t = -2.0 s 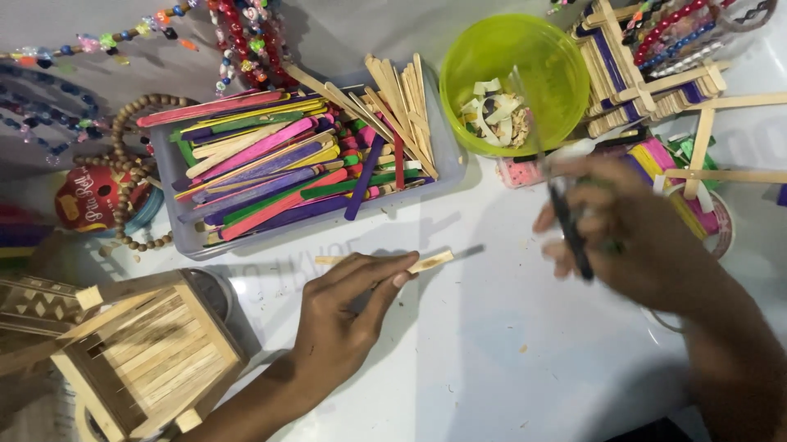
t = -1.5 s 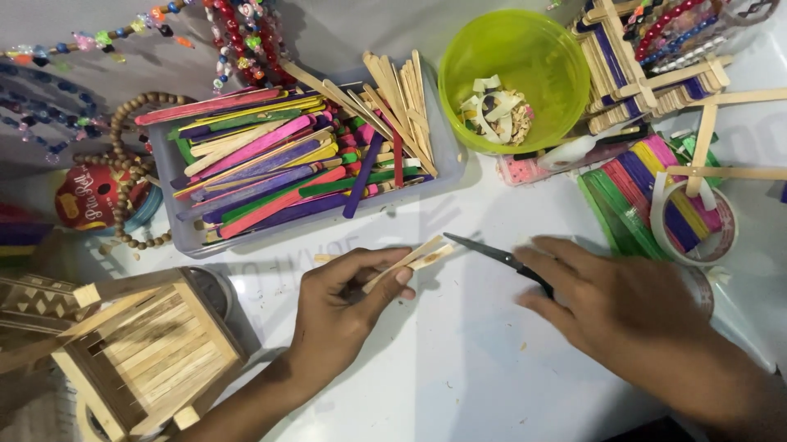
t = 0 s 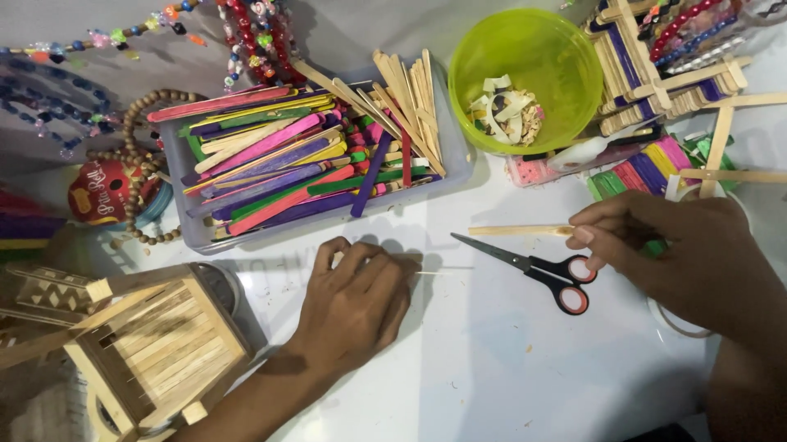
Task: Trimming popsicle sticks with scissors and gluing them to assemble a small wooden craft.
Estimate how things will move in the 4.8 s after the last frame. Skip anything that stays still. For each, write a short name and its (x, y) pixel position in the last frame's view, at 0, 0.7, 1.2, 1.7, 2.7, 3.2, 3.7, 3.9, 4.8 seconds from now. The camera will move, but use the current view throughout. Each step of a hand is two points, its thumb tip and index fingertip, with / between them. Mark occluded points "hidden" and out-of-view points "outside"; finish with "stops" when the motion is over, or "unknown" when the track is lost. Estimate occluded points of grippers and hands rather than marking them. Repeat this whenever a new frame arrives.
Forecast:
black scissors with red-lined handles: (531, 266) (531, 266) (531, 266) (531, 266) (531, 266) (531, 266) (535, 270) (529, 284) (466, 291)
plain popsicle stick with brown knot: (521, 231) (492, 231) (476, 234) (500, 190) hidden hidden hidden hidden hidden
short trimmed tan popsicle stick: (421, 273) (428, 289) (437, 333) (466, 347) (382, 296) (376, 286) (366, 288) (358, 288) (375, 291)
plain popsicle stick with dark specks: hidden hidden hidden hidden hidden (418, 313) (391, 300) (386, 287) (414, 283)
left hand: (399, 279)/(406, 271) (401, 294)/(404, 297) (435, 330)/(485, 337) (448, 340)/(471, 329) (403, 301)/(406, 283) (398, 284)/(420, 298) (398, 278)/(415, 256) (393, 279)/(408, 258) (411, 292)/(421, 265)
right hand: (587, 233)/(582, 229) (544, 243)/(550, 230) (532, 253)/(538, 251) (503, 227)/(521, 220) (444, 142)/(434, 130) (468, 330)/(453, 312) (571, 301)/(536, 257) (573, 323)/(534, 270) (499, 353)/(455, 265)

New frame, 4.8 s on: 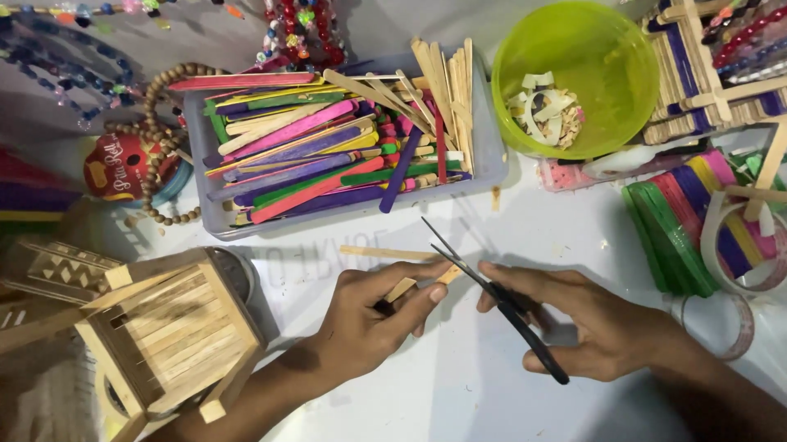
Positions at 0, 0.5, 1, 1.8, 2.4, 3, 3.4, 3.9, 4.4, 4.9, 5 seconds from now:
black scissors with red-lined handles: (498, 297) (501, 298) (503, 300) (501, 302) (501, 302) (617, 163) (558, 287) (619, 303) stops
short trimmed tan popsicle stick: (400, 290) (409, 299) (413, 300) (414, 301) (419, 308) (405, 298) (404, 297) (370, 258) (391, 264) (455, 258) (456, 262)
plain popsicle stick with dark specks: (440, 284) (447, 286) (449, 286) (450, 289) (456, 295) (442, 289) (437, 316) (438, 279) (424, 280) (461, 258) (464, 263)
left hand: (438, 293)/(448, 265) (445, 299)/(455, 263) (446, 298)/(458, 263) (447, 300)/(461, 267) (450, 306)/(468, 271) (438, 298)/(458, 261) (434, 290)/(434, 265) (390, 253)/(390, 222) (403, 257)/(456, 252) (444, 247)/(476, 237) (446, 253)/(460, 214)
right hand: (522, 363)/(484, 268) (520, 363)/(480, 267) (521, 364)/(480, 268) (516, 367)/(483, 270) (517, 369)/(490, 273) (600, 227)/(662, 86) (625, 320)/(573, 297) (442, 298)/(450, 311) (435, 297)/(425, 275) (475, 278)/(464, 265) (477, 284)/(468, 271)

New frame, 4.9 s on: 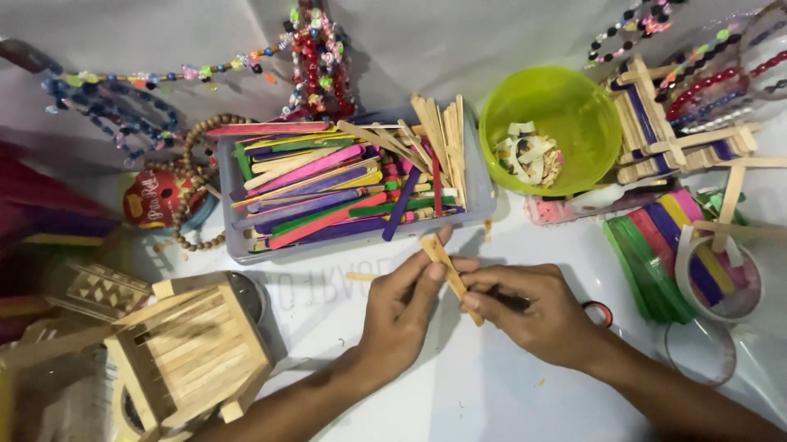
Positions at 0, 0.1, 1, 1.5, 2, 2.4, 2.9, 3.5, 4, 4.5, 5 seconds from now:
black scissors with red-lined handles: (593, 312) (593, 312) (593, 312) (593, 312) (593, 312) (593, 312) (593, 312) (562, 312) (549, 312) (576, 308) (553, 307)
short trimmed tan popsicle stick: (450, 280) (451, 283) (450, 299) (468, 308) hidden hidden hidden hidden hidden hidden hidden
plain popsicle stick with dark specks: (455, 280) (458, 285) (452, 301) (473, 310) (526, 269) (514, 274) (504, 294) (476, 296) (467, 286) (465, 289) (477, 299)
left hand: (440, 268)/(469, 261) (442, 274)/(454, 240) (424, 273)/(423, 260) (427, 265)/(413, 264) (455, 319)/(470, 292) (451, 304)/(464, 296) (466, 314)/(474, 295) (471, 310)/(469, 319) (463, 299)/(458, 310) (459, 304)/(454, 313) (467, 311)/(462, 322)
right hand: (468, 299)/(459, 287) (470, 305)/(462, 293) (466, 320)/(461, 305) (480, 351)/(474, 303) (546, 253)/(536, 261) (537, 260)/(525, 264) (506, 287)/(498, 290) (498, 306)/(492, 238) (587, 342)/(560, 311) (599, 365)/(564, 295) (587, 362)/(538, 292)

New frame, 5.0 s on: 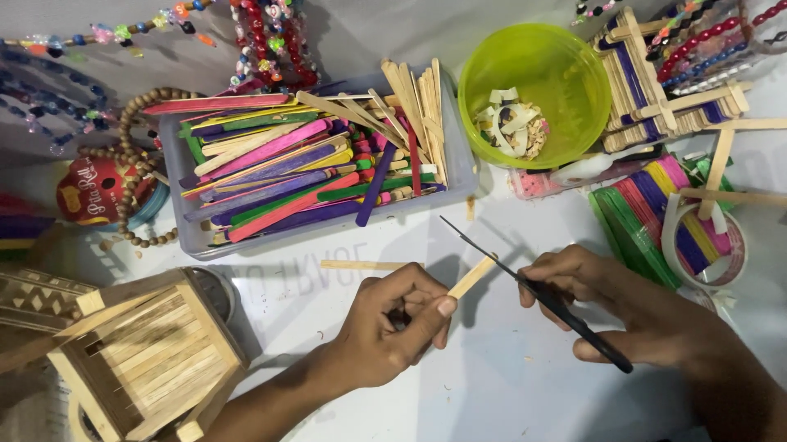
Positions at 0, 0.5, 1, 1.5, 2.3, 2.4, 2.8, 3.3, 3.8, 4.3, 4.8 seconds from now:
black scissors with red-lined handles: (541, 295) (539, 294) (532, 293) (534, 300) (530, 288) (566, 246) (576, 157) (550, 294) (551, 325) (551, 325) (550, 302)
short trimmed tan popsicle stick: hidden hidden hidden hidden hidden hidden hidden hidden (419, 279) (364, 274) (364, 274)
narrow trimmed plain popsicle stick: (368, 265) (368, 265) (368, 265) (368, 265) (368, 265) (368, 265) (368, 265) (368, 265) (350, 256) (340, 250) (369, 255)
pale plain popsicle stick: hidden hidden hidden hidden hidden hidden hidden hidden hidden (395, 78) (440, 287)
left hand: (450, 301)/(445, 313) (450, 303)/(445, 313) (449, 303)/(443, 316) (457, 313)/(451, 327) (455, 312)/(449, 324) (455, 311)/(449, 323) (459, 315)/(454, 312) (382, 323)/(443, 265) (368, 285)/(377, 299) (388, 282)/(404, 262) (449, 316)/(466, 273)
right hand: (576, 346)/(524, 275) (565, 342)/(521, 276) (559, 344)/(521, 274) (555, 356)/(513, 253) (541, 332)/(508, 257) (546, 263)/(553, 181) (560, 209)/(593, 106) (595, 328)/(575, 308) (465, 186)/(454, 184) (398, 117)/(415, 109) (465, 330)/(453, 305)

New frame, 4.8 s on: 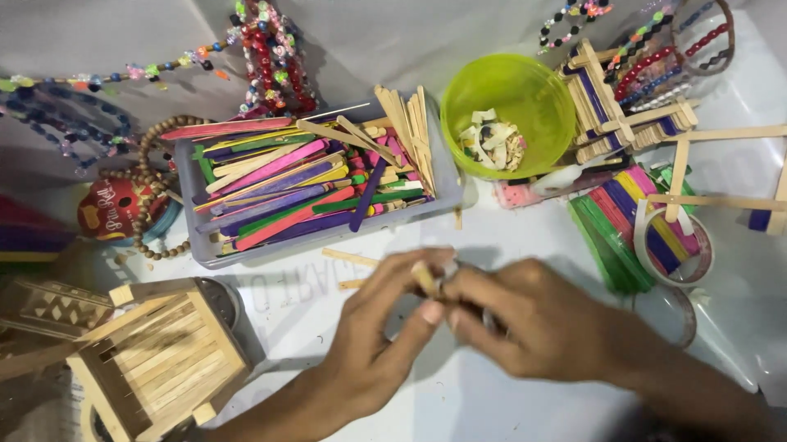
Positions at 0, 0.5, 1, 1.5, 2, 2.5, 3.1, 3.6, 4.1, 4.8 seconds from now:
black scissors with red-lined handles: (530, 296) (535, 295) (524, 321) (536, 285) (529, 266) (501, 297) (492, 296) (488, 298) stops
pale plain popsicle stick: (427, 281) (385, 274) (443, 303) (386, 265) (270, 309) (426, 277) (440, 278) (439, 279) (439, 279) (445, 285)
left hand: (433, 303)/(449, 267) (387, 282)/(405, 247) (442, 307)/(466, 283) (379, 278)/(391, 251) (291, 328)/(263, 298) (415, 281)/(444, 256) (431, 282)/(449, 266) (432, 283)/(450, 272) (435, 282)/(450, 274) (439, 291)/(456, 280)
right hand: (451, 321)/(441, 300) (568, 332)/(540, 298) (538, 369)/(519, 291) (539, 353)/(531, 257) (543, 317)/(536, 268) (508, 371)/(487, 265) (505, 366)/(476, 269) (494, 365)/(467, 270) (493, 366)/(467, 268) (495, 371)/(473, 257)

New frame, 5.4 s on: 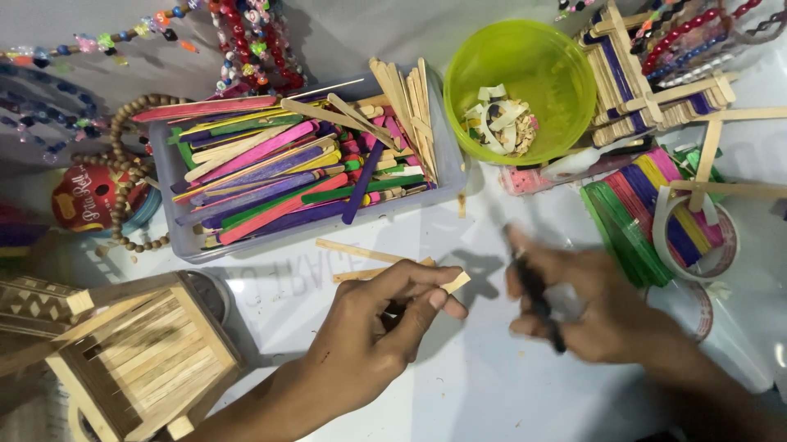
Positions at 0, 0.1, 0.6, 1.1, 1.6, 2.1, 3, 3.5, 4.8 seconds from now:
black scissors with red-lined handles: (531, 285) (542, 204) (564, 274) (541, 260) stops
short trimmed tan popsicle stick: (369, 274) (369, 274) (369, 274) (411, 252) (453, 231) (433, 256) (421, 263) (424, 274) (484, 285)
pale plain popsicle stick: (446, 290) (443, 287) (388, 294) (397, 303) (424, 273) (425, 262) (423, 266) (427, 273) (481, 288)
left hand: (438, 296)/(462, 277) (437, 293)/(462, 255) (379, 283)/(385, 255) (382, 294)/(373, 270) (407, 264)/(392, 241) (406, 255)/(399, 224) (398, 260)/(391, 228) (406, 271)/(399, 240) (446, 297)/(465, 287)
right hand: (516, 236)/(522, 277) (525, 275)/(545, 157) (591, 310)/(567, 275) (447, 278)/(434, 277) (490, 268)/(486, 263) (470, 282)/(463, 266) (462, 295)/(449, 276) (458, 301)/(455, 289) (502, 290)/(507, 272)

